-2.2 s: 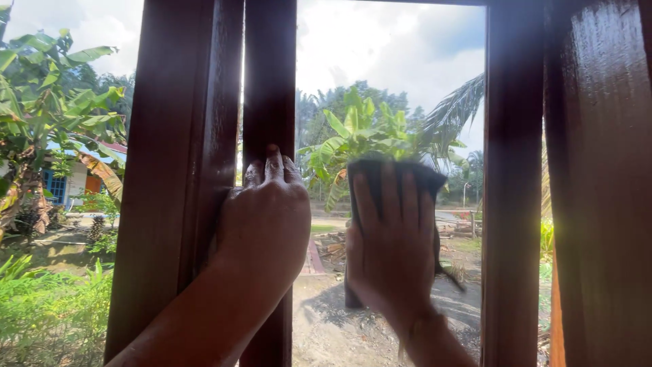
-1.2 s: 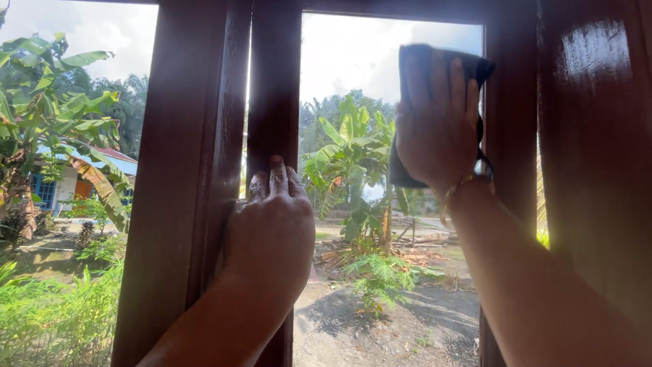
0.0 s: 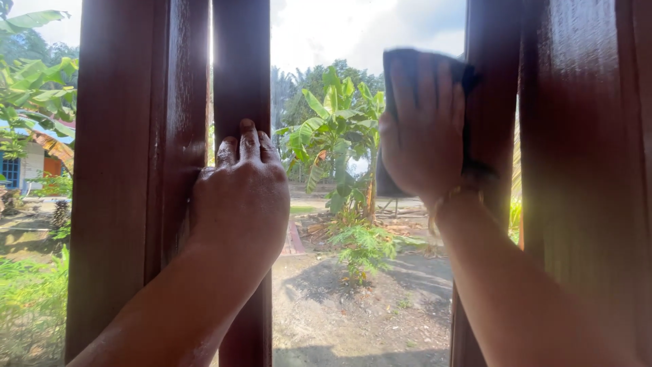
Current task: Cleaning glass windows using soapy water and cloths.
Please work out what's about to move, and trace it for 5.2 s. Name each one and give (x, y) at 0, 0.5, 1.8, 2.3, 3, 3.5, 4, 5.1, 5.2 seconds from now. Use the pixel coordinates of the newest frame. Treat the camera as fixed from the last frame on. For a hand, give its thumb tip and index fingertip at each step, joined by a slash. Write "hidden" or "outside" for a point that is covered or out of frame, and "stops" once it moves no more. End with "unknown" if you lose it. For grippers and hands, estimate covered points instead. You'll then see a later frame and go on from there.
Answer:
dark cleaning cloth: (426, 114) (379, 263) (356, 270) outside (373, 294) outside (432, 242) (416, 346) (414, 285)
left hand: (262, 182)/(252, 131) (267, 248)/(251, 188) (279, 351)/(242, 321) (284, 344)/(251, 320) (282, 338)/(239, 324) (295, 346)/(266, 325) (297, 346)/(271, 324) outside/(255, 343) (289, 366)/(255, 344)
right hand: (387, 124)/(399, 68) (341, 280)/(341, 229) (322, 285)/(310, 254) outside (341, 313)/(329, 282) outside (396, 221)/(392, 209) (398, 324)/(436, 306) (400, 299)/(437, 282)

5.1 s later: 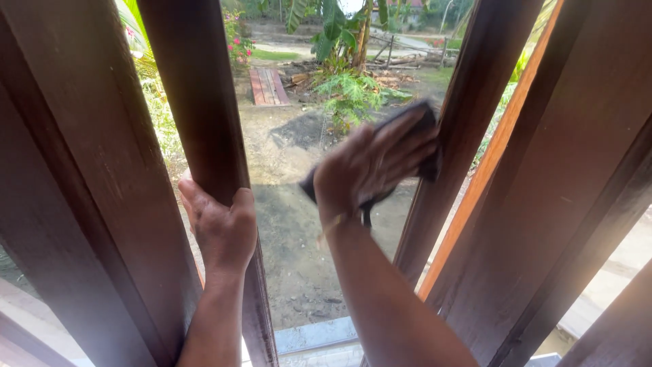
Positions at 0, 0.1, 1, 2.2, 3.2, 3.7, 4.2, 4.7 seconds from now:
dark cleaning cloth: (379, 161) (382, 91) (358, 260) (287, 177) (310, 263) (344, 193) (352, 324) (370, 195)
left hand: (239, 187)/(198, 166) (240, 187)/(199, 167) (239, 194)/(202, 173) (202, 282)/(219, 277) (199, 265)/(214, 262) (202, 257)/(217, 255) (193, 254)/(216, 257) (174, 263)/(194, 258)
right hand: (361, 139)/(407, 118) (364, 109)/(413, 86) (350, 247)/(388, 230) (254, 194)/(229, 152) (289, 294)/(254, 286) (323, 199)/(292, 172) (340, 335)/(303, 338) (333, 174)/(342, 129)

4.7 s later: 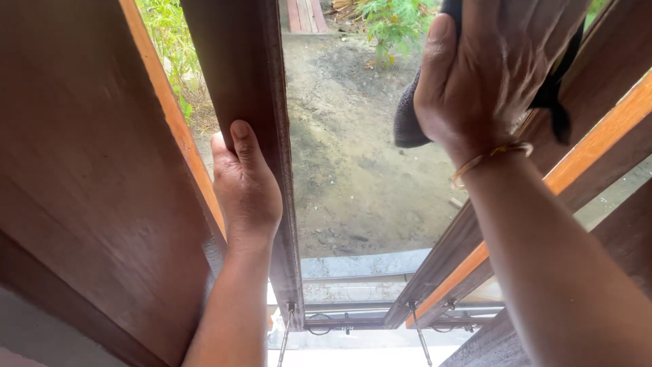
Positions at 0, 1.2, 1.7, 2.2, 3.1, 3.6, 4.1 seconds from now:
dark cleaning cloth: (484, 61) (406, 143) (395, 122) (347, 234) (333, 233) (330, 287) (341, 305)
left hand: (239, 123)/(251, 138) (240, 122)/(250, 121) (245, 179)/(266, 186) (235, 164)/(257, 177) (220, 167)/(237, 165) (224, 179)/(232, 170) (213, 184)/(217, 181)
right hand: (443, 23)/outside (361, 159)/(352, 122) (345, 141)/(335, 88) (320, 245)/(297, 229) (303, 251)/(284, 229) (318, 298)/(284, 294) (331, 325)/(306, 321)

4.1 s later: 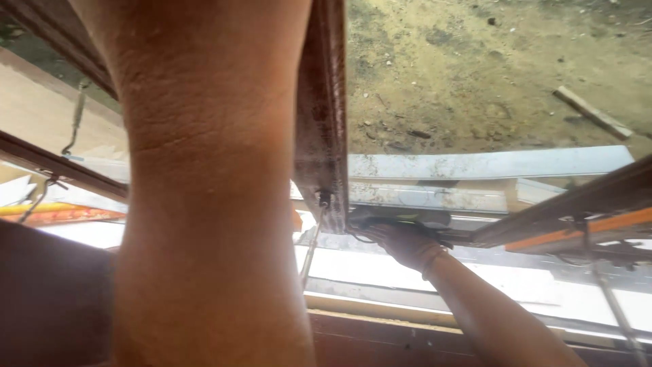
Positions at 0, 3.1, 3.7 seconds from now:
left hand: outside/(247, 17) (380, 150)/(341, 111) unknown

